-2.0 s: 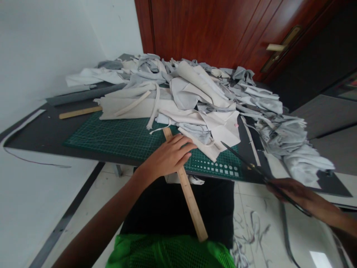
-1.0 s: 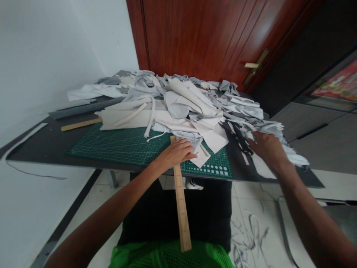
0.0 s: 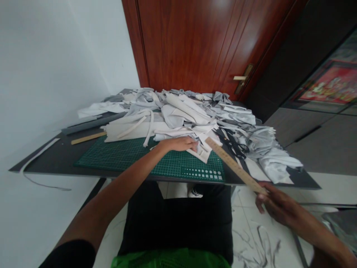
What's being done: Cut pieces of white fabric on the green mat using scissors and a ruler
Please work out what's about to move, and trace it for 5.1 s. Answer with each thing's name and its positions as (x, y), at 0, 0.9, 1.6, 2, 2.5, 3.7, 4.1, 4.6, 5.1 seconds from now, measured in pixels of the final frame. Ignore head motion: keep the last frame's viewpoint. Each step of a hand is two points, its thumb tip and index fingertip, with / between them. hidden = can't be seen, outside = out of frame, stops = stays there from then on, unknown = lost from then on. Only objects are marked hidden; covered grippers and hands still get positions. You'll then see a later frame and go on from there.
wooden ruler: (180, 167) (178, 137) (186, 151) (191, 156) (202, 161) (191, 161) (191, 167) (195, 172) (192, 173)
white fabric piece: (199, 151) (190, 155) (187, 156) (187, 156) (186, 156) (187, 157) (186, 158) (184, 157) (184, 161)
left hand: (199, 144)/(194, 152) (186, 158)/(185, 159) (174, 164)/(178, 165) (172, 163)/(177, 160) (172, 162)/(176, 159) (172, 160)/(175, 159) (173, 162)/(180, 159) (170, 160)/(180, 163) (170, 160)/(178, 163)

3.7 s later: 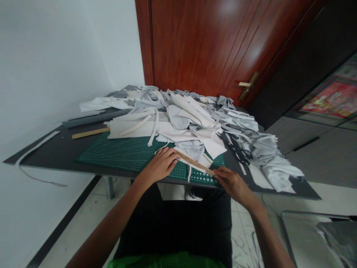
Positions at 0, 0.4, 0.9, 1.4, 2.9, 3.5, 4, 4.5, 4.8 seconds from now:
wooden ruler: (196, 164) (196, 170) (201, 175) (197, 176) (194, 189) (199, 181) (192, 181) (189, 184) (191, 189)
left hand: (177, 162)/(180, 160) (179, 163)/(186, 161) (175, 161)/(184, 164) (175, 161)/(183, 164) (172, 164)/(174, 160) (171, 161)/(176, 152) (168, 158)/(172, 161) (165, 160)/(170, 161) (168, 166)/(173, 166)
right hand: (216, 176)/(210, 175) (213, 182)/(206, 178) (202, 167)/(194, 163) (196, 181)/(193, 171) (200, 198)/(190, 179) (208, 195)/(199, 185) (200, 190)/(192, 179) (198, 195)/(188, 179) (197, 199)/(187, 179)

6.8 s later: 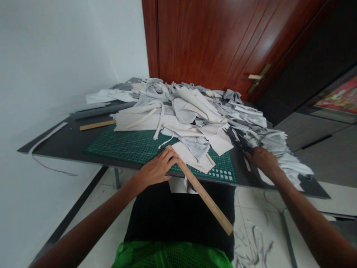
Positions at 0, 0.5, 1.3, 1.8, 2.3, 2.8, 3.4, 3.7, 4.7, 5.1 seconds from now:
black scissors: (244, 146) (265, 156) (225, 196) (212, 186) (203, 187) (207, 187) (208, 186) (206, 186) (199, 184) (199, 181)
right hand: (246, 152)/(253, 153) (271, 163)/(275, 166) (236, 214)/(240, 226) (220, 199)/(225, 214) (213, 195)/(221, 207) (218, 198)/(223, 200) (220, 196)/(223, 201) (219, 195)/(227, 205) (209, 189)/(217, 198) (207, 187)/(215, 198)

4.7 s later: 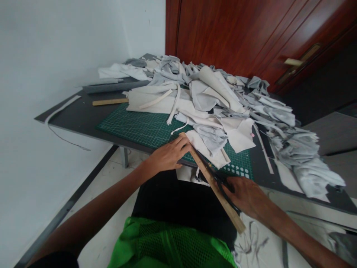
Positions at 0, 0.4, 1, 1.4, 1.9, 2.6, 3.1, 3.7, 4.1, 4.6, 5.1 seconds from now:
black scissors: (218, 177) (216, 175) (217, 175) (216, 173) (211, 168) (209, 164) (211, 165) (209, 162) (207, 161) (208, 158) (258, 150)
left hand: (180, 162)/(190, 150) (180, 161)/(192, 150) (180, 161)/(192, 150) (180, 162)/(192, 150) (180, 161)/(191, 151) (180, 161)/(192, 150) (181, 161)/(191, 150) (181, 162)/(190, 151) (181, 162)/(190, 151) (181, 162)/(191, 150) (191, 166)/(193, 151)
right hand: (221, 183)/(228, 192) (218, 180)/(226, 192) (221, 180)/(228, 191) (214, 176)/(231, 197) (212, 175)/(224, 184) (212, 175)/(224, 180) (211, 171)/(226, 186) (209, 168)/(222, 180) (205, 166)/(218, 171) (207, 164)/(222, 167) (254, 160)/(254, 172)

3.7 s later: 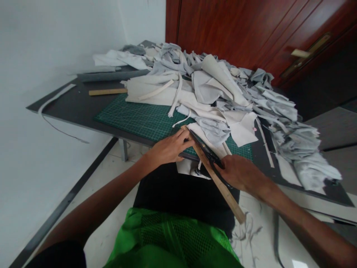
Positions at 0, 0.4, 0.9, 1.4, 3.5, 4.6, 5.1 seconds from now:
black scissors: (211, 156) (209, 154) (210, 151) (262, 144) (259, 139) stops
wooden ruler: (213, 173) (212, 173) (212, 172) (213, 174) hidden (195, 101) (196, 101)
left hand: (182, 155)/(192, 144) (182, 155)/(191, 144) (182, 155)/(192, 144) (192, 159)/(195, 144) (158, 84)/(161, 69) (200, 144)/(196, 148) (200, 142)/(203, 139)
right hand: (210, 161)/(223, 173) (207, 159)/(219, 164) (209, 157)/(223, 160) (257, 153)/(255, 165) unknown

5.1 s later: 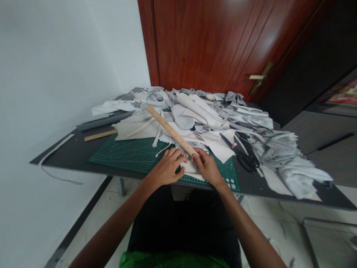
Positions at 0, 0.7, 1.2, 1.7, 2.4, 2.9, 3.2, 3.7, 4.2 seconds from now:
wooden ruler: (173, 133) (206, 169) (195, 177) (208, 176) (205, 176) (208, 173) (205, 179) (212, 192) (207, 191)
white fabric piece: (191, 167) (190, 163) (195, 164) (195, 164) (198, 166) (197, 167) (197, 169) (196, 170) hidden
left hand: (184, 168)/(186, 164) (171, 165)/(176, 163) (171, 164)/(175, 164) (171, 164)/(175, 165) (194, 174)/(199, 169) (189, 176)/(194, 175) (188, 177)/(193, 180) (185, 164)/(191, 167) unknown
right hand: (193, 154)/(190, 154) (235, 191)/(233, 188) (219, 204)/(214, 199) (232, 204)/(228, 200) (228, 193)/(226, 200) (233, 194)/(230, 191) (229, 200)/(222, 191) (235, 218)/(228, 204) (221, 215)/(217, 200)

